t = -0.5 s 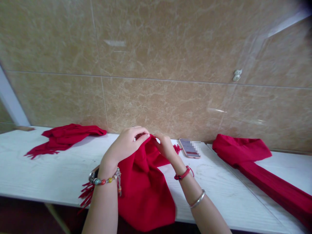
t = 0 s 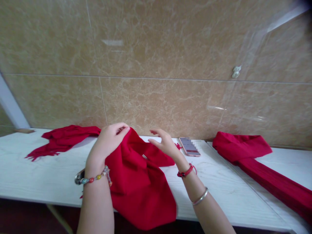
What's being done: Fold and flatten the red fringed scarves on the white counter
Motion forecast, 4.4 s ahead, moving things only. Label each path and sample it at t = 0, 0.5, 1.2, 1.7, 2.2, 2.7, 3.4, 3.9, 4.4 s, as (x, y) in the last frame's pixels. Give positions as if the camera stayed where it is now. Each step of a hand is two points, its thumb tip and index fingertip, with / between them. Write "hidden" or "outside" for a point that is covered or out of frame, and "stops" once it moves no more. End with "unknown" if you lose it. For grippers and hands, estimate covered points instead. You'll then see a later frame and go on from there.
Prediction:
left hand: (129, 129)/(131, 133) (127, 125)/(128, 128) (133, 128)/(134, 132) (145, 149)/(145, 139) (143, 133)/(145, 137) (127, 127)/(130, 129) (129, 131)/(132, 133) (136, 132)/(139, 135) (137, 132)/(138, 134)
right hand: (150, 140)/(149, 133) (161, 136)/(157, 137) (159, 142)/(155, 143) (158, 142)/(154, 142) (154, 145)/(152, 147) (168, 130)/(165, 130) (169, 131)/(167, 133) (157, 146)/(154, 140) (154, 139)/(155, 142)

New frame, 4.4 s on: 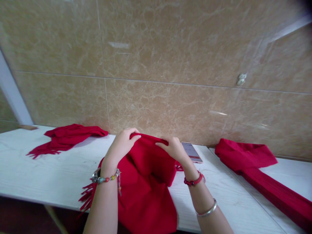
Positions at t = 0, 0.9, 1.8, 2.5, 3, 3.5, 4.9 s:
red fringed scarf: (142, 181) (143, 186) (142, 184) (141, 185) (140, 184) (140, 183) (143, 160)
left hand: (140, 135)/(141, 138) (158, 150)/(158, 142) (156, 145)/(157, 142) (153, 142)/(154, 142) (147, 139)/(148, 136) (148, 138)/(148, 141) (126, 171)/(132, 154)
right hand: (157, 143)/(157, 146) (164, 145)/(158, 146) (160, 144)/(158, 145) (163, 143)/(159, 143) (166, 142)/(162, 143) (172, 135)/(169, 136) (190, 149)/(187, 150)

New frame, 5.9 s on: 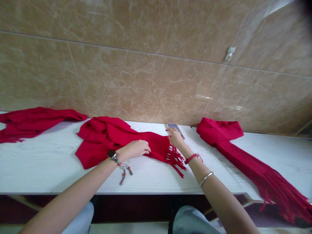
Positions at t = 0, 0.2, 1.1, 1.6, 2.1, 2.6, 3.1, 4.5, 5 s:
red fringed scarf: (124, 138) (123, 139) (134, 137) (131, 142) (130, 149) (130, 152) (132, 150) (132, 151) (136, 145)
left hand: (149, 152)/(151, 154) (146, 144)/(148, 147) (142, 121)/(141, 123) (132, 114)/(131, 120) (142, 125)/(144, 127) (142, 133)/(149, 133) (139, 129)/(138, 132) (145, 131)/(145, 136) (133, 126)/(134, 129)
right hand: (170, 136)/(165, 131) (160, 142)/(157, 136) (162, 109)/(159, 111) (169, 117)/(168, 118) (145, 132)/(139, 123) (146, 138)/(149, 135) (156, 132)/(161, 131) (144, 137)/(141, 132) (159, 123)/(156, 125)

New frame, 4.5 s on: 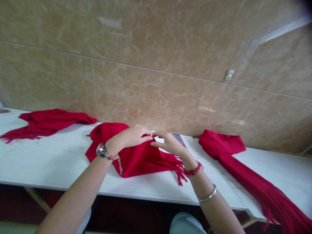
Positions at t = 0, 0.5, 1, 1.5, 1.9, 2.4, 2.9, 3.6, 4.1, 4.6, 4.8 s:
red fringed scarf: (139, 155) (142, 150) (141, 152) (141, 154) (144, 149) (147, 146) (147, 147) (143, 151) (146, 145) (143, 151) (142, 150)
left hand: (152, 138)/(152, 142) (142, 132)/(142, 135) (144, 138)/(143, 140) (150, 136)/(149, 141) (136, 132)/(140, 133) (129, 124)/(136, 123) (146, 135)/(148, 136) (148, 136)/(149, 140) (134, 128)/(138, 130) (150, 134)/(148, 139) (150, 135)/(148, 139)
right hand: (151, 143)/(148, 139) (164, 131)/(161, 132) (155, 136)/(154, 138) (150, 142)/(148, 139) (162, 132)/(161, 134) (175, 126)/(174, 128) (174, 123)/(173, 124) (151, 140)/(148, 136) (168, 126)/(167, 129) (153, 142)/(151, 141) (154, 137)/(152, 132)

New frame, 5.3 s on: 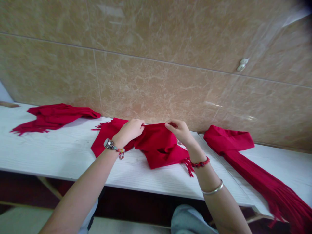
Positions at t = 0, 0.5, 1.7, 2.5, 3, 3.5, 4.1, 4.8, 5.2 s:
left hand: (143, 126)/(144, 129) (156, 126)/(153, 133) (146, 130)/(145, 135) (136, 120)/(142, 121) (129, 116)/(133, 119) (139, 139)/(140, 130) (155, 128)/(156, 132) (154, 127)/(155, 131) (148, 125)/(147, 130)
right hand: (166, 125)/(164, 128) (159, 131)/(156, 127) (161, 137)/(158, 130) (167, 120)/(168, 125) (182, 121)/(182, 124) (167, 124)/(166, 129) (160, 132)/(157, 126) (158, 134)/(154, 129) (164, 130)/(164, 130)

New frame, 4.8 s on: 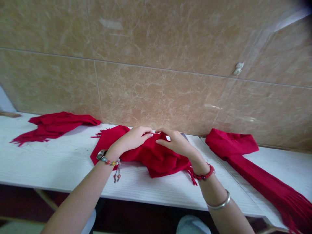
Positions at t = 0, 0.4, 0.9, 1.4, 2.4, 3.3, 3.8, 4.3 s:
left hand: (154, 134)/(156, 138) (148, 132)/(147, 137) (147, 132)/(149, 136) (146, 131)/(149, 133) (147, 134)/(152, 138) (150, 136)/(152, 141) (148, 134)/(149, 139) (151, 134)/(149, 135)
right hand: (158, 141)/(154, 135) (164, 137)/(164, 136) (166, 134)/(165, 137) (163, 134)/(161, 135) (157, 142)/(154, 134) (158, 139)/(155, 141) (155, 140)/(153, 134) (163, 135)/(159, 136)

